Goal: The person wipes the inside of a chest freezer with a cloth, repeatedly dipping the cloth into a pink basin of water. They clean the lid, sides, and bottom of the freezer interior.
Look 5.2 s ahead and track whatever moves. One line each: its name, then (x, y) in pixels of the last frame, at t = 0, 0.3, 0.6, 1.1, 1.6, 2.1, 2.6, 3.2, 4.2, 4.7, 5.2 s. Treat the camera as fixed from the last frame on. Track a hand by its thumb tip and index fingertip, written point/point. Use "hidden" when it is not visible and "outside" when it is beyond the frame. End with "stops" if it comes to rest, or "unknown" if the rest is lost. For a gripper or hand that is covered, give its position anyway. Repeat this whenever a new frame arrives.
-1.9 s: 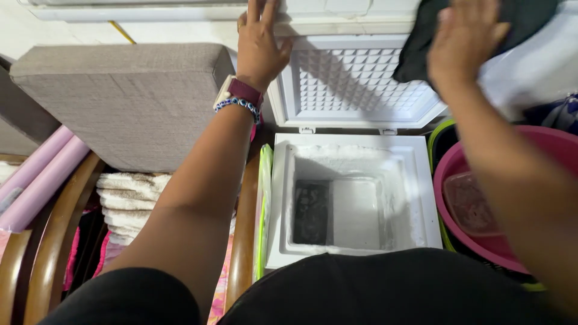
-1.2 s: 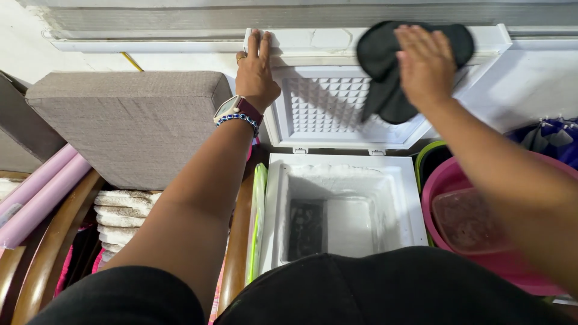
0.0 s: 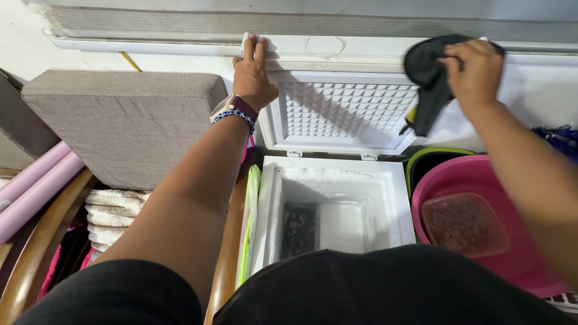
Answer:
black and yellow cloth: (443, 77) (450, 77) (368, 76) (306, 70) (441, 73) (431, 78) (318, 76) (408, 76) (324, 85) (383, 87) (456, 98)
left hand: (266, 85)/(260, 38) (271, 84)/(261, 38) (269, 81)/(261, 41) (266, 80)/(256, 39) (263, 85)/(261, 40) (274, 90)/(262, 43) (279, 88)/(264, 44) (269, 94)/(264, 47) (275, 90)/(261, 41) (268, 92)/(262, 45) (268, 94)/(261, 46)
right hand: (449, 64)/(449, 57) (460, 63)/(459, 57) (336, 53)/(333, 38) (288, 57)/(285, 33) (441, 58)/(446, 40) (406, 73)/(417, 45) (282, 82)/(283, 43) (409, 68)/(410, 38) (328, 73)/(316, 61) (395, 75)/(379, 64) (478, 93)/(469, 68)

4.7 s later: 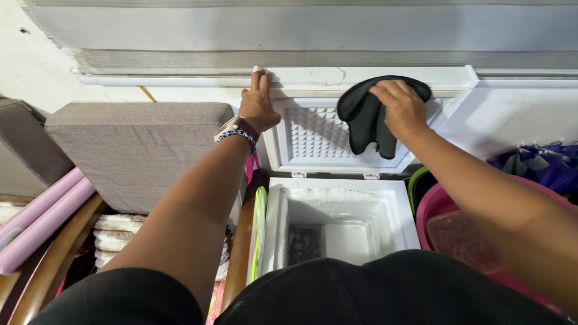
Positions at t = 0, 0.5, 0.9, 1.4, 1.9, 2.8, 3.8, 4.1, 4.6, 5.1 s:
black and yellow cloth: (377, 110) (447, 119) (476, 140) (423, 200) (421, 200) (480, 113) (362, 114) (432, 102) (368, 112) (447, 112)
left hand: (272, 115)/(266, 74) (272, 117)/(265, 74) (313, 144)/(308, 100) (434, 187)/(423, 161) (407, 160)/(406, 165) (272, 123)/(271, 95) (276, 111)/(280, 69) (280, 112)/(281, 71) (283, 109)/(280, 75) (286, 105)/(278, 77)
right hand: (388, 99)/(373, 90) (467, 115)/(456, 93) (511, 133)/(510, 98) (448, 183)/(464, 149) (432, 205)/(442, 173) (466, 105)/(473, 79) (369, 109)/(358, 99) (430, 103)/(425, 92) (370, 112)/(362, 98) (441, 92)/(443, 93)

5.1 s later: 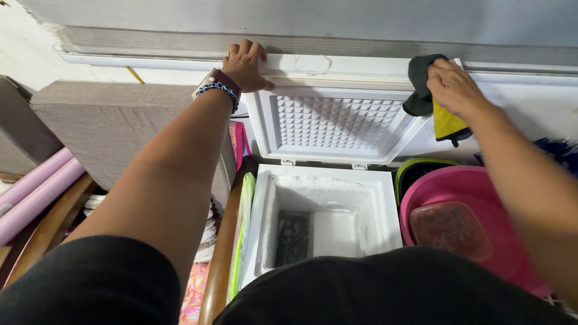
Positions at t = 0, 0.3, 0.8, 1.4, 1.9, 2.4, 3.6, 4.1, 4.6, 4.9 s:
black and yellow cloth: (435, 97) (442, 94) (407, 84) (315, 80) (275, 77) (355, 82) (357, 87) (282, 84) (357, 91) (454, 99)
left hand: (270, 87)/(263, 56) (274, 93)/(264, 50) (264, 94)/(265, 48) (253, 83)/(262, 48) (258, 80)/(257, 50) (251, 85)/(258, 46) (254, 90)/(259, 52) (257, 88)/(256, 54) (253, 90)/(259, 55) (254, 91)/(258, 55)
right hand: (431, 76)/(432, 77) (433, 96)/(441, 80) (385, 103)/(400, 69) (291, 91)/(303, 62) (266, 81)/(267, 56) (333, 87)/(354, 63) (331, 92)/(349, 65) (266, 85)/(267, 61) (344, 92)/(356, 74) (456, 108)/(455, 96)

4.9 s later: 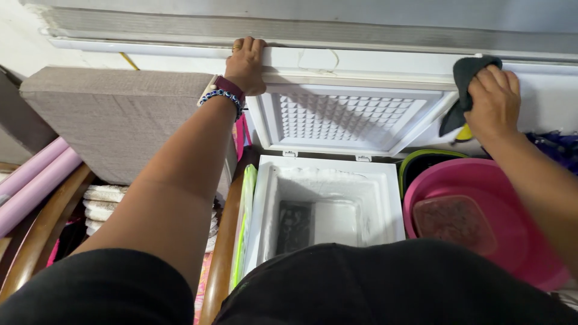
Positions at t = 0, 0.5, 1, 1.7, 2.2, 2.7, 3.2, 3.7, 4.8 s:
black and yellow cloth: (468, 92) (418, 98) (453, 102) (334, 98) (441, 105) (393, 102) (282, 90) (249, 89) (406, 128)
left hand: (259, 84)/(263, 45) (259, 85)/(264, 46) (262, 84)/(268, 47) (262, 86)/(266, 47) (262, 85)/(268, 48) (260, 79)/(269, 49) (258, 20)/(262, 33) (266, 22)/(266, 39) (334, 97)/(326, 45)
right hand: (470, 102)/(469, 89) (413, 106)/(414, 87) (447, 115)/(447, 94) (336, 100)/(329, 86) (438, 109)/(433, 92) (395, 105)/(391, 88) (282, 95)/(273, 83) (250, 92)/(242, 77) (408, 149)/(403, 135)

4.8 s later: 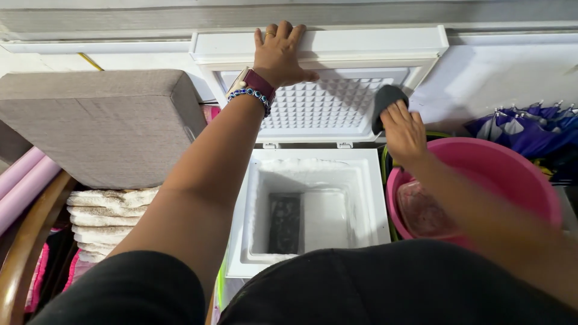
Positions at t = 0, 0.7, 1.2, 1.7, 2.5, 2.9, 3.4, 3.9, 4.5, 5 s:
black and yellow cloth: (388, 108) (385, 96) (378, 128) (362, 163) (312, 151) (271, 155) (283, 127) (355, 94) (295, 125) (288, 125)
left hand: (313, 80)/(300, 25) (296, 85)/(293, 31) unknown
right hand: (391, 129)/(386, 116) (388, 115)/(381, 106) (379, 144)/(375, 126) (357, 161)/(358, 145) (305, 156)/(311, 135) (280, 145)/(277, 140) (303, 116)/(295, 109) (380, 91)/(376, 84) (302, 104)/(297, 105) (288, 103)/(287, 105)

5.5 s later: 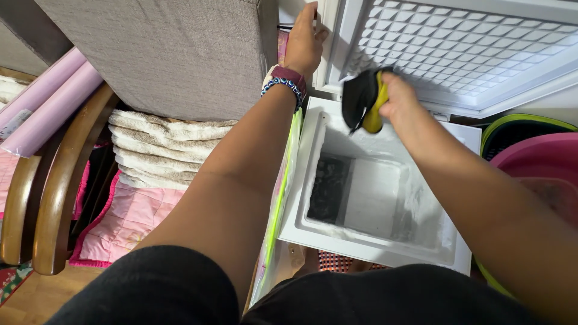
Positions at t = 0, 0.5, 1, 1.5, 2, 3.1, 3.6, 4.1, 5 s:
black and yellow cloth: (365, 99) (358, 82) (337, 109) (326, 96) (337, 64) outside outside outside outside
left hand: (321, 35)/(319, 7) (322, 32)/(319, 5) (323, 36)/(318, 17) (321, 33)/(318, 15) (315, 37)/(322, 7) outside outside outside outside
right hand: (382, 72)/(374, 72) (379, 52)/(372, 52) (350, 85)/(343, 83) (334, 65)/(324, 66) (357, 33)/(342, 29) outside outside outside outside

